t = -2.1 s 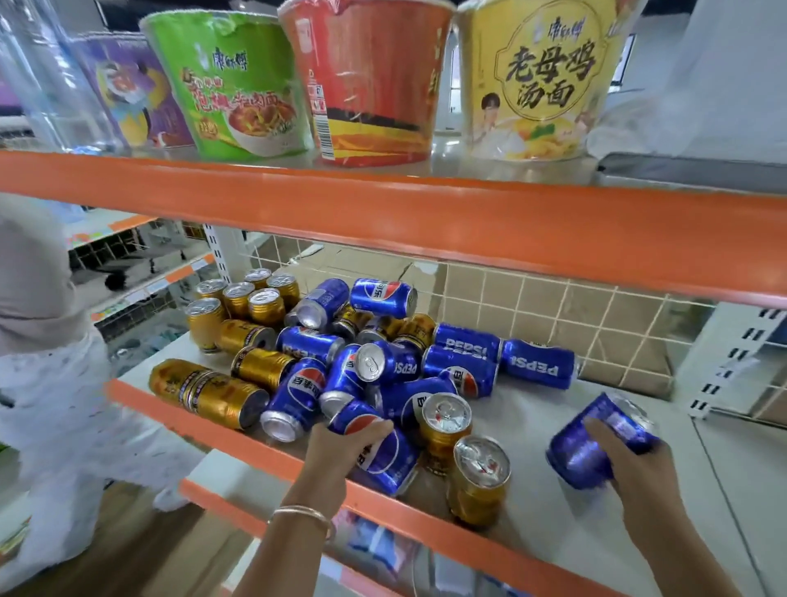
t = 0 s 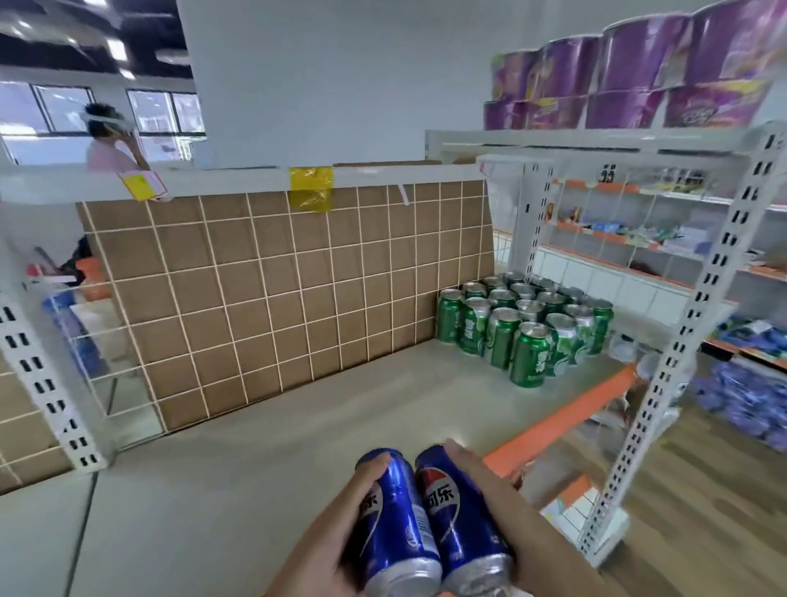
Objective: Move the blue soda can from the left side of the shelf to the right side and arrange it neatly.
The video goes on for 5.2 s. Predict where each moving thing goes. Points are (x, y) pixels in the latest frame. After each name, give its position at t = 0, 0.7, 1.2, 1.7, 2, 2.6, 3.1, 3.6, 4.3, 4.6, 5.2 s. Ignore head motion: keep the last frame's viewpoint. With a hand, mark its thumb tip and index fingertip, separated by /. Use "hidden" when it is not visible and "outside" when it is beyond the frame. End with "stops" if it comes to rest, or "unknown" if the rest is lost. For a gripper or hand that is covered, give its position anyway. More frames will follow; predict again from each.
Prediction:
blue Pepsi can: (396, 523) (396, 369) (410, 338) (403, 334) stops
blue Pepsi can: (462, 519) (427, 365) (425, 337) (426, 330) (423, 328) (433, 320) stops
left hand: (398, 467)/(401, 478) (421, 367)/(397, 337) (434, 341)/(413, 313) (425, 329)/(388, 308) (429, 335)/(386, 310) (344, 418)/(339, 413) outside outside unknown
right hand: (428, 456)/(420, 483) (427, 358)/(422, 328) (441, 316)/(410, 294) (438, 310)/(417, 286) (437, 317)/(416, 286) (359, 404)/(337, 401) outside outside unknown

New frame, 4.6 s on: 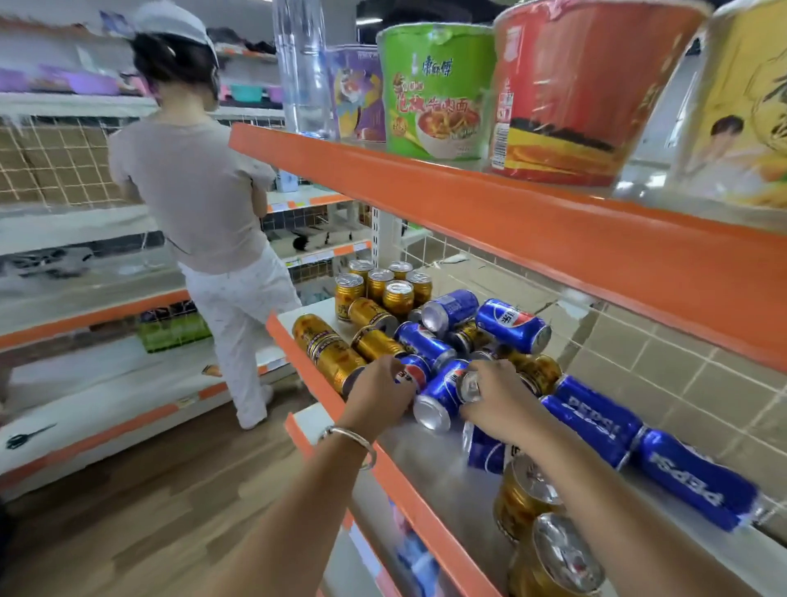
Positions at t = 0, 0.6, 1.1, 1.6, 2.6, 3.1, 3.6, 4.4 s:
blue Pepsi can: (411, 373) (404, 404) (427, 374) (548, 427) hidden hidden hidden hidden
blue Pepsi can: (482, 385) (496, 387) (509, 361) (662, 479) hidden hidden hidden hidden
left hand: (408, 378)/(400, 366) (422, 388)/(409, 381) (431, 366)/(422, 361) (554, 423)/(553, 413) unknown
right hand: (461, 405)/(462, 373) (460, 405)/(480, 358) (499, 332)/(511, 356) (691, 398)/(692, 449) unknown

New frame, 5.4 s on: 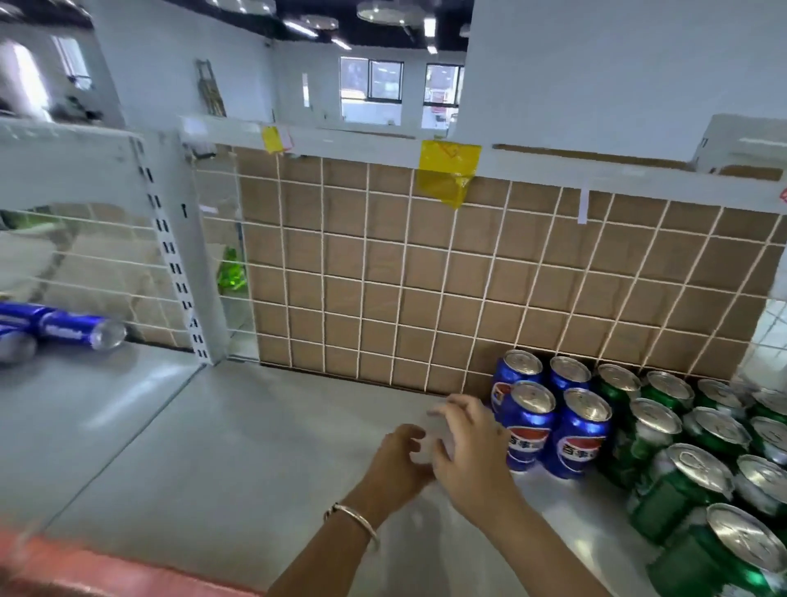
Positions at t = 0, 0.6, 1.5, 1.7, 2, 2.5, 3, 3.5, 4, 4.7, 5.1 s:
left hand: (443, 470)/(422, 437) outside outside outside outside outside outside outside outside outside outside
right hand: (430, 433)/(424, 402) outside outside outside outside outside outside outside outside outside outside

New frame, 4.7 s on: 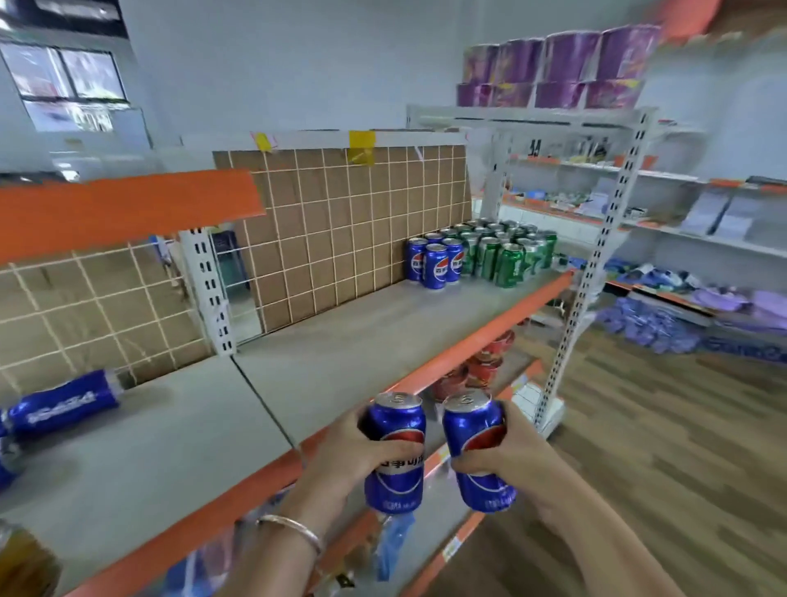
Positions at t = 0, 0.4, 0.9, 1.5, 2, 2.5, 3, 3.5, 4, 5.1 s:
blue Pepsi can: (395, 452) (428, 365) (445, 308) (448, 288) (452, 281) (455, 277) stops
blue Pepsi can: (478, 450) (501, 376) (489, 311) (470, 282) (469, 271) (472, 272) (477, 265) stops
left hand: (424, 455)/(403, 415) (453, 369)/(436, 335) (465, 305)/(452, 282) (468, 281)/(450, 263) (471, 280)/(440, 260) (476, 276)/(438, 255) (487, 277)/(451, 269) (431, 323)/(417, 320) (294, 446)/(264, 460) (14, 492)/(6, 478)
right hand: (453, 471)/(471, 416) (484, 385)/(496, 352) (474, 311)/(488, 291) (467, 278)/(468, 266) (467, 270)/(467, 249) (477, 267)/(477, 249) (482, 275)/(477, 259) (433, 323)/(428, 316) (372, 391)/(372, 392) (155, 496)/(143, 493)

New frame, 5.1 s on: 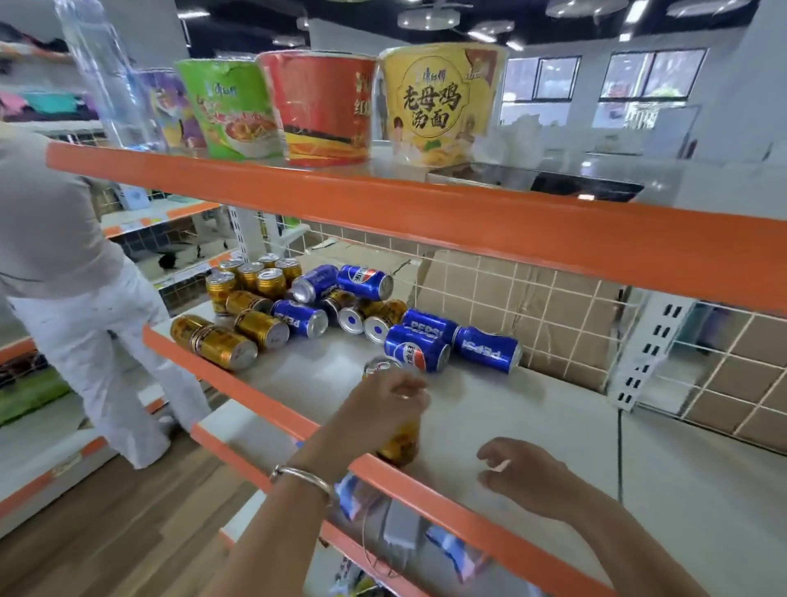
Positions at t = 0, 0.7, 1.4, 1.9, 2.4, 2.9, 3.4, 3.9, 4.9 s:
blue Pepsi can: (416, 350) (416, 350) (432, 356) (445, 344) (577, 399) outside outside outside outside
blue Pepsi can: (487, 348) (486, 349) (475, 354) (514, 408) (653, 482) outside hidden hidden hidden
left hand: (425, 396)/(429, 382) (411, 336)/(414, 327) (412, 367)/(434, 342) (449, 357)/(449, 344) (589, 421)/(605, 396) outside outside outside outside
right hand: (477, 472)/(474, 458) (482, 366)/(488, 335) (463, 361)/(474, 350) (484, 402)/(514, 388) (613, 468)/(667, 442) outside outside outside unknown

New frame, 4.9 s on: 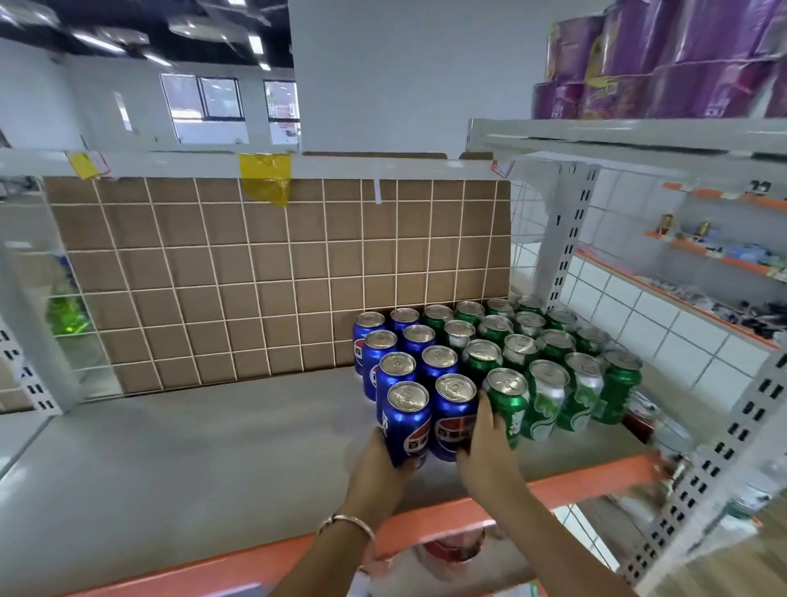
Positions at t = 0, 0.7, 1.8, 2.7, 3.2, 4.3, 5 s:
left hand: (423, 459)/(405, 428) outside/(359, 564) unknown
right hand: (462, 451)/(482, 385) (360, 567)/(343, 573) outside outside outside outside outside

